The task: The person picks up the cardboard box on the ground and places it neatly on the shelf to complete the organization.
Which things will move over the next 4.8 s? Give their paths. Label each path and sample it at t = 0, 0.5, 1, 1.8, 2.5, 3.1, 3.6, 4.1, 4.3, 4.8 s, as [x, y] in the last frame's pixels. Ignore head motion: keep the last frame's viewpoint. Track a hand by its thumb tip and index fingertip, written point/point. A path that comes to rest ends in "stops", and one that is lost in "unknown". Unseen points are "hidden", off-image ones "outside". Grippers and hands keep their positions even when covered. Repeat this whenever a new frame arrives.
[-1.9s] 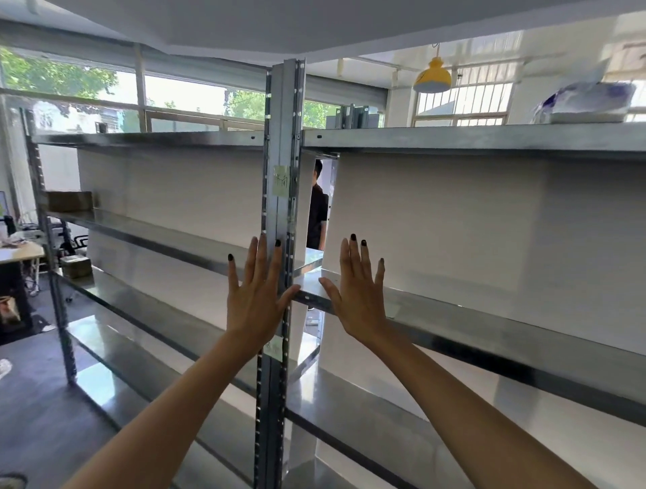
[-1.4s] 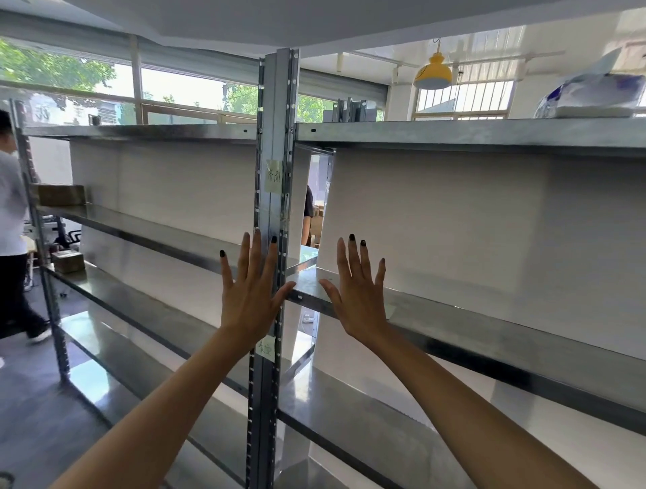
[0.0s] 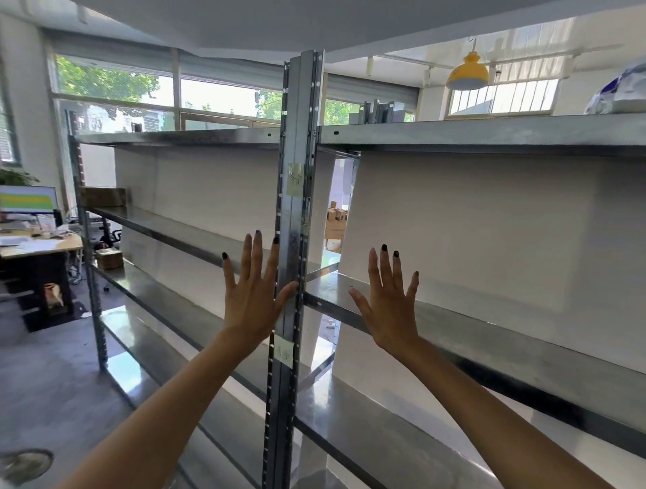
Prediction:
left hand: [296, 282]/[273, 240] [248, 265]/[227, 227] [243, 275]/[229, 239] [350, 317]/[343, 272] [639, 441]/[618, 346] unknown
right hand: [350, 289]/[371, 250] [305, 273]/[332, 239] [299, 282]/[326, 251] [368, 318]/[405, 286] outside unknown

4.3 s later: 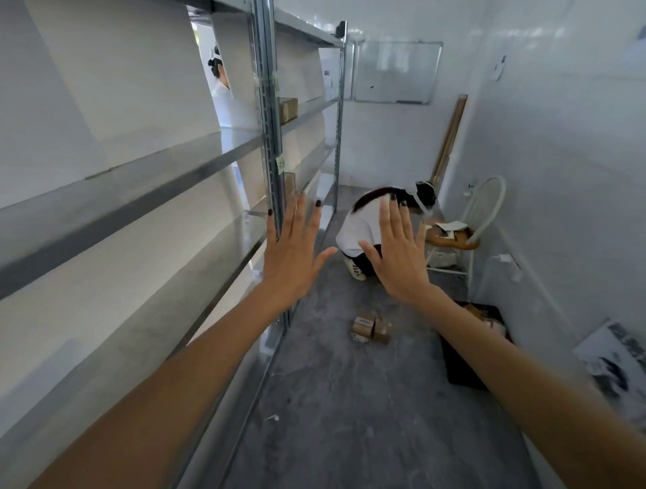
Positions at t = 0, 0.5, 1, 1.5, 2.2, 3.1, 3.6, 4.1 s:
left hand: [334, 245]/[315, 202] [378, 242]/[362, 210] [400, 236]/[385, 207] [388, 215]/[378, 188] [398, 217]/[388, 195] [407, 201]/[399, 182] [391, 200]/[383, 185] [397, 201]/[391, 191]
right hand: [361, 240]/[385, 202] [408, 242]/[428, 214] [420, 242]/[434, 219] [408, 225]/[422, 205] [413, 221]/[423, 206] [417, 208]/[425, 195] [400, 206]/[404, 195] [401, 212]/[404, 204]

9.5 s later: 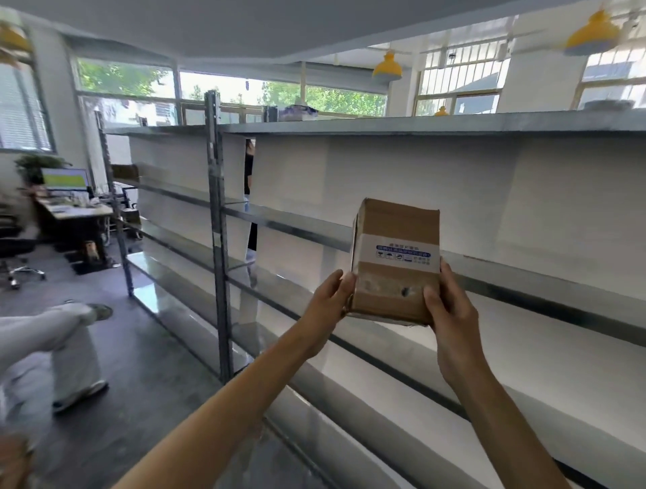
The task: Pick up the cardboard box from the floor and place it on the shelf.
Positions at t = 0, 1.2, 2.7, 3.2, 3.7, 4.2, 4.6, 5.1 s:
cardboard box with white tape and green note: [396, 262] [337, 225] [348, 201] [354, 201] [357, 204] [369, 208] [371, 207] [361, 210]
left hand: [353, 274]/[363, 280] [321, 237]/[316, 233] [327, 208]/[348, 216] [345, 216]/[346, 206] [333, 204]/[339, 205] [341, 223]/[348, 213] [344, 216]/[351, 207] [341, 225]/[342, 209]
right hand: [425, 283]/[440, 255] [360, 236]/[366, 224] [351, 211]/[361, 205] [343, 213]/[365, 198] [367, 221]/[378, 204] [382, 218]/[384, 206] [372, 221]/[390, 209] [366, 234]/[383, 213]

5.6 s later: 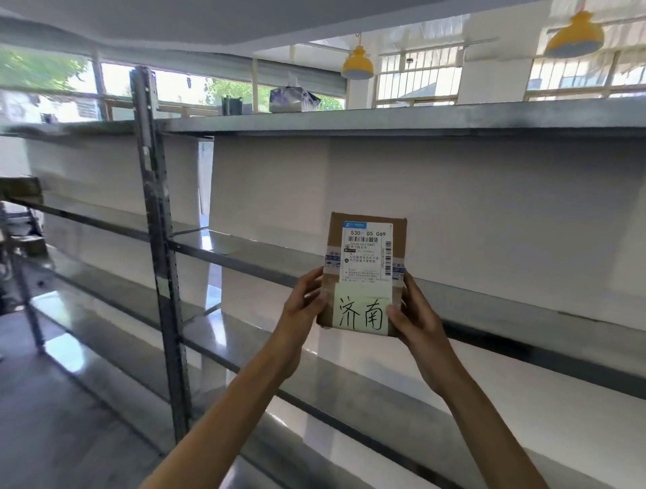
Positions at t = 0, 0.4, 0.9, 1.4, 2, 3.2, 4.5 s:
cardboard box with white tape and green note: [363, 273] [272, 259] [175, 250] [161, 239] [188, 215] [167, 203] [134, 209]
left hand: [325, 291]/[327, 269] [239, 278]/[242, 260] [128, 279]/[131, 253] [118, 266]/[123, 240] [156, 234]/[160, 215] [142, 214]/[139, 196] [106, 225]/[113, 211]
right hand: [385, 306]/[400, 267] [288, 285]/[305, 249] [194, 274]/[208, 238] [175, 258]/[190, 230] [199, 231]/[210, 210] [164, 219]/[181, 199] [126, 230]/[128, 203]

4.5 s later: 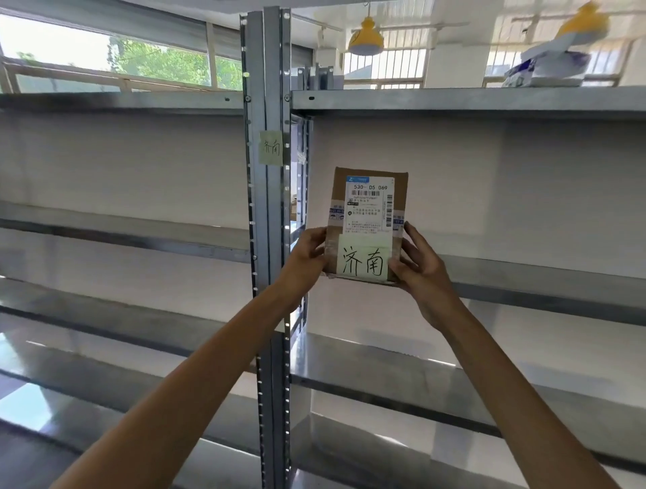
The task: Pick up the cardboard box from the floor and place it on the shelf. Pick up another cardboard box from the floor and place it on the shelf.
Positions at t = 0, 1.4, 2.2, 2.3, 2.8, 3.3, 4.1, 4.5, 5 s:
cardboard box with white tape and green note: [365, 226] [336, 235] [332, 236] [331, 235] [327, 233] [327, 233] hidden hidden hidden
left hand: [333, 254]/[336, 231] [319, 212]/[325, 226] [311, 215]/[312, 217] [313, 207]/[310, 202] [320, 211]/[314, 188] [377, 277]/[374, 262] outside outside unknown
right hand: [386, 260]/[401, 220] [341, 228]/[345, 220] [335, 234]/[348, 218] [336, 224]/[354, 210] [338, 212]/[351, 194] [399, 289]/[411, 269] outside unknown

